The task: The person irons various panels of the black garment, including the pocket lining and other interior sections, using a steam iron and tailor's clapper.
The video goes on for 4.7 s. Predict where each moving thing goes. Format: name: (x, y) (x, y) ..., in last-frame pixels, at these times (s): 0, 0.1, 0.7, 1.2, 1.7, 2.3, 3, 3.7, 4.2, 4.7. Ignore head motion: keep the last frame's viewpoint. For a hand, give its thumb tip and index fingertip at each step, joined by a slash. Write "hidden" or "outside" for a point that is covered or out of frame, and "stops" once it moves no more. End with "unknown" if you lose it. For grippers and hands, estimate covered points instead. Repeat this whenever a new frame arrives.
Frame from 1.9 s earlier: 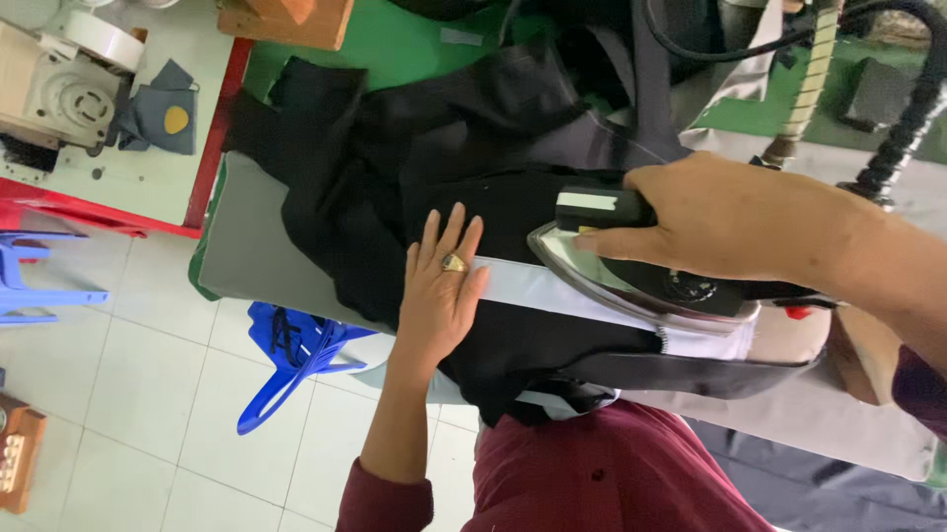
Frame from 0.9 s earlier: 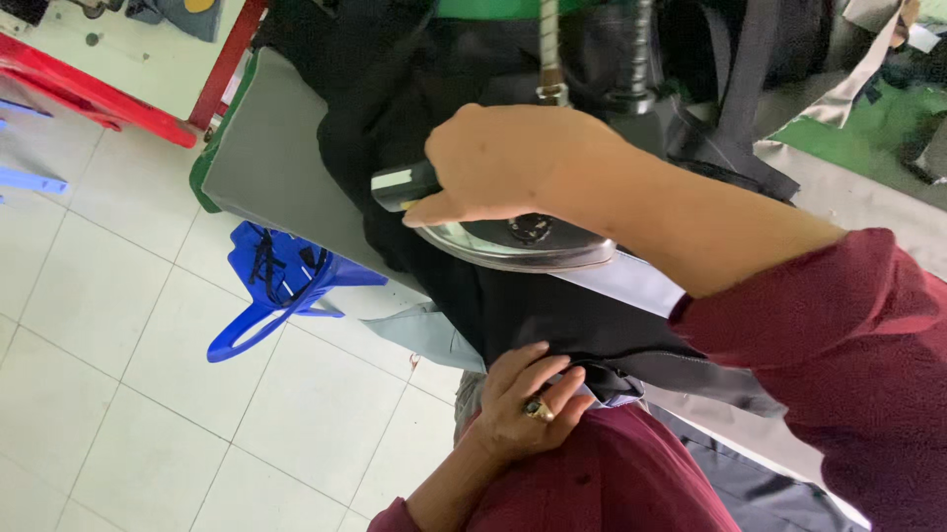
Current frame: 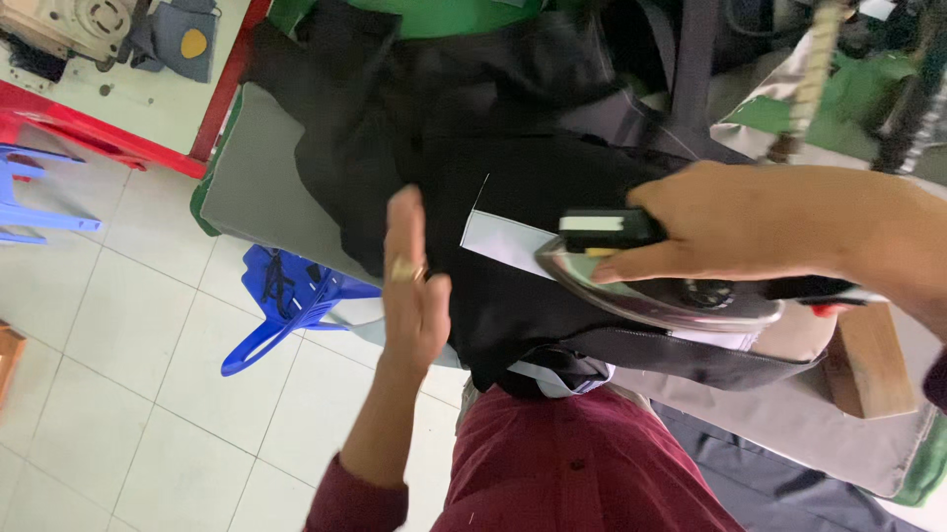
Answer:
steam iron: (681, 288) (705, 292) (764, 306) (616, 240) (487, 217) (476, 275) (649, 267) (787, 297) (751, 272) (704, 285)
left hand: (439, 283)/(419, 216) (475, 259)/(466, 179) (511, 236)/(515, 168) (456, 229)/(428, 162) (452, 324)/(463, 316) (454, 367)/(455, 355) (540, 378)/(527, 353) (469, 268)/(445, 194) (424, 247)/(418, 192) (727, 466)/(722, 452)
right hand: (592, 283)/(680, 271) (625, 282)/(712, 273) (721, 281)/(781, 278) (524, 193)/(620, 204) (392, 199)/(476, 198) (379, 295)/(458, 262) (553, 258)/(637, 239) (726, 244)/(812, 279) (690, 236)/(770, 223) (622, 275)/(686, 228)

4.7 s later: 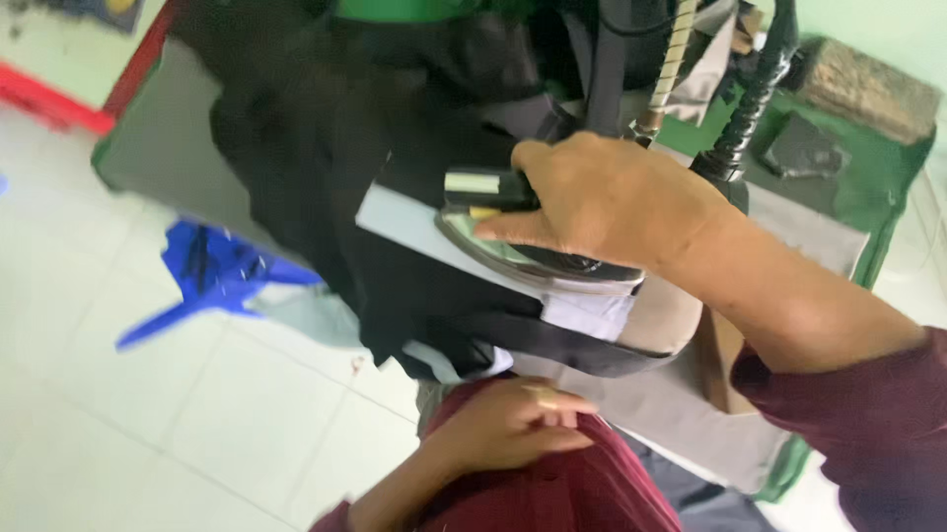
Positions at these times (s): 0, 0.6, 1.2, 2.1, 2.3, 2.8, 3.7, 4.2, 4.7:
steam iron: (555, 251) (624, 260) (660, 295) (381, 184) (333, 174) (389, 185) (672, 301) (613, 265) (505, 227)
wooden tailor's clapper: (725, 362) (740, 330) (698, 437) (280, 314) (254, 304) (242, 249) (450, 221) (348, 203) (342, 198)
left hand: (580, 440)/(583, 430) (749, 366)/(776, 354) (702, 486)/(729, 431) (268, 308)/(284, 297) (247, 302)/(261, 292) (223, 239)/(240, 223) (475, 285)/(528, 247) (357, 249)/(371, 190) (344, 247)/(340, 181)
right hand: (477, 232)/(549, 199) (552, 211)/(634, 194) (602, 253)/(681, 237) (293, 161)/(383, 154) (232, 162)/(326, 150) (274, 176)/(356, 159) (650, 265)/(711, 294) (566, 268)/(621, 265) (445, 201)/(497, 218)

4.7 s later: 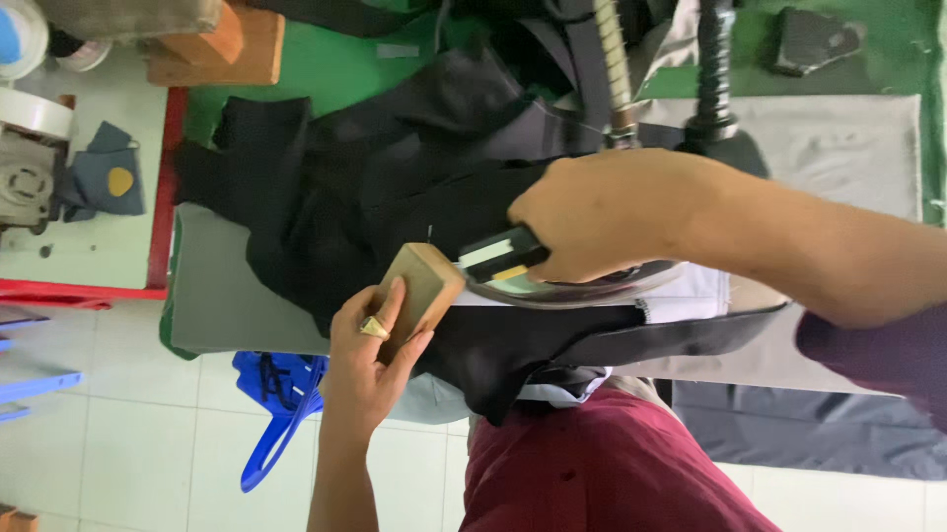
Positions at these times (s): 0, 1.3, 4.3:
steam iron: (592, 269) (698, 255) (775, 114)
wooden tailor's clapper: (411, 300) (419, 297) (294, 282)
left hand: (430, 341)/(401, 285) (425, 342)/(402, 286) (329, 310)/(302, 275)
right hand: (523, 270)/(579, 264) (661, 248)/(687, 230) unknown

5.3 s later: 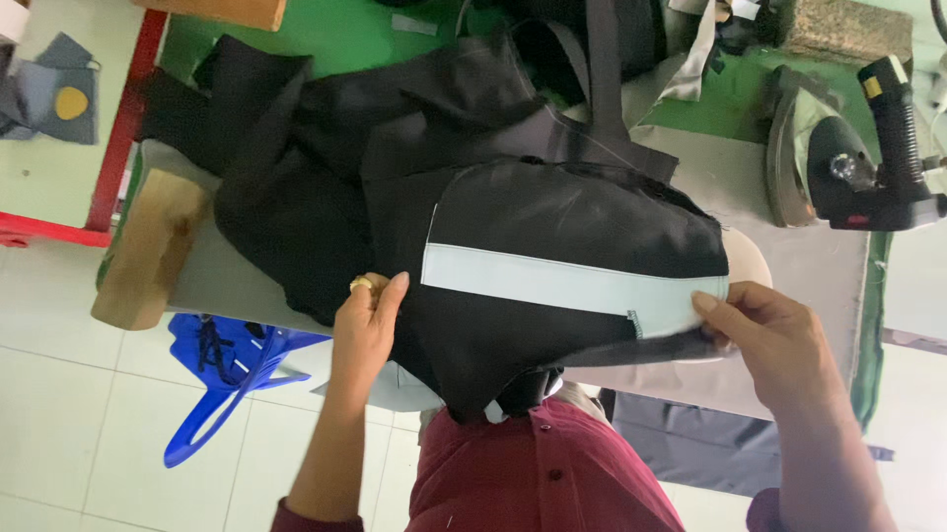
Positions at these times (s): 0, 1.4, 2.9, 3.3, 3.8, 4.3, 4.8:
steam iron: (843, 160) (843, 160) (738, 308) (459, 312) (364, 275) (527, 305) (592, 316)
black garment with white lining strip: (451, 214) (444, 244) (424, 232) stops
left hand: (402, 289)/(395, 311) (374, 187)/(372, 204) (453, 272)/(413, 211) (401, 257)/(393, 217) (256, 305)/(257, 267) (369, 298)/(339, 239) (422, 286)/(396, 215)
right hand: (701, 304)/(720, 341) (595, 310)/(636, 223) (704, 302)/(745, 294) (454, 275)/(539, 293) (283, 280)/(365, 261) (527, 290)/(599, 308) (604, 301)/(673, 320)

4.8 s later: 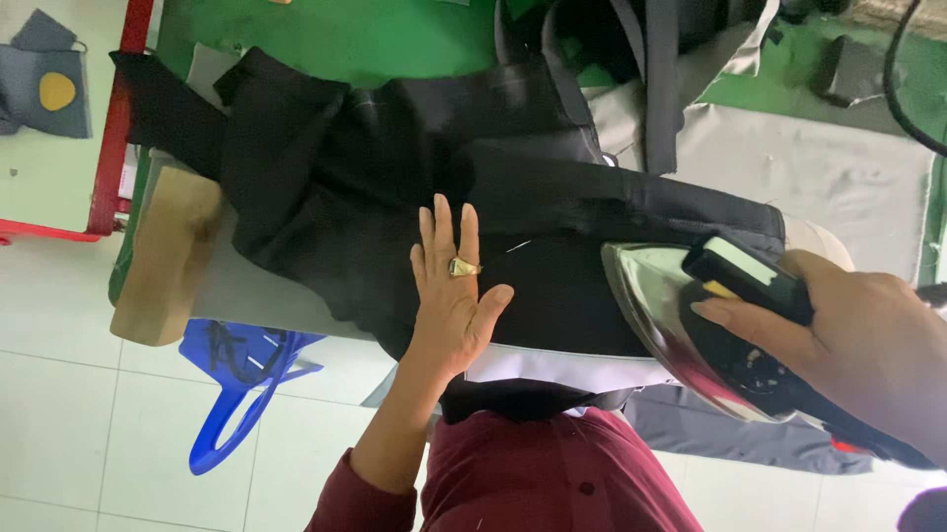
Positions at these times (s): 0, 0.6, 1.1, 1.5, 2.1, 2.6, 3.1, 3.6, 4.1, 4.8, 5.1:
steam iron: (732, 340) (747, 341) (865, 377) (901, 382) (903, 349) (905, 316) (879, 264) (922, 286) outside (834, 278) (773, 247)
black garment with white lining strip: (459, 222) (459, 222) (459, 222) (459, 222) (476, 232) (475, 230) (479, 238) stops
left hand: (504, 299)/(464, 217) (502, 323)/(442, 243) (366, 324)/(355, 311) (429, 284)/(392, 245) (801, 199)/(771, 178) (837, 161)/(744, 162) (566, 204)/(550, 143) (652, 245)/(647, 205) (677, 287)/(657, 241) (566, 262)/(532, 171) (466, 240)/(454, 196)
right hand: (709, 310)/(782, 328) (712, 326)/(783, 325) (847, 349)/(903, 375) (888, 355)/(925, 375) (871, 310)/(922, 325) (851, 266)/(908, 294) (775, 204)/(864, 229) (877, 205)/outside (894, 264)/outside (722, 213)/(821, 229) (650, 185)/(750, 198)

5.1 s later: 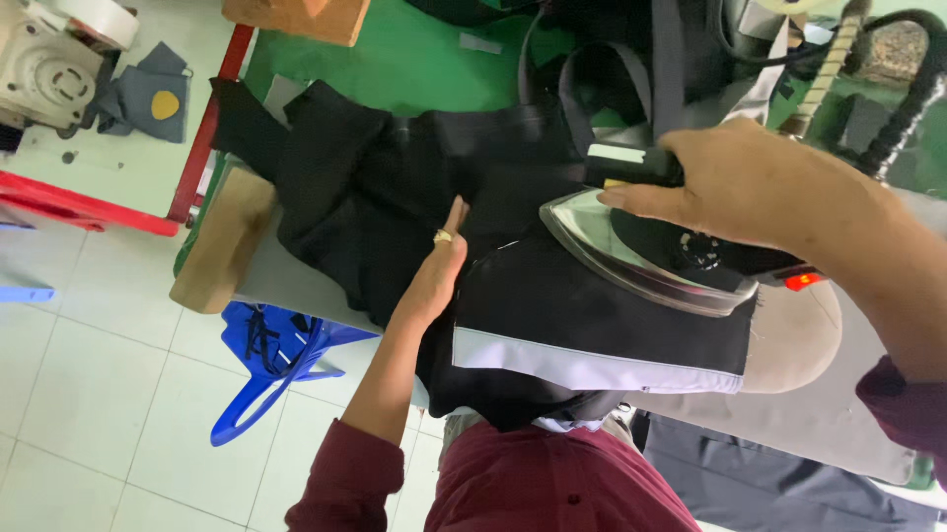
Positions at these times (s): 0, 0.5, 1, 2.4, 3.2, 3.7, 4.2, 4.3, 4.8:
steam iron: (673, 244) (573, 219) (497, 201) (597, 207) (677, 207) (763, 216) (805, 263) (806, 259) (843, 297)
black garment with white lining strip: (488, 244) (488, 244) (488, 244) (482, 258) (523, 256) (543, 260) (545, 266) (541, 269) (525, 257)
left hand: (461, 245)/(461, 210) (431, 322)/(415, 298) (424, 373)/(416, 353) (813, 339)/(761, 268) (852, 362)/(794, 291) (785, 413)/(758, 342) (630, 311)/(620, 259) (580, 262)/(571, 207) (712, 187)/(682, 211)
right hand: (607, 201)/(700, 219) (484, 192)/(573, 182) (405, 188)/(496, 162) (498, 188)/(606, 166) (582, 177)/(696, 172) (692, 174)/(776, 158) (760, 201)/(856, 205) (787, 195)/(789, 190) (806, 220)/(887, 271)

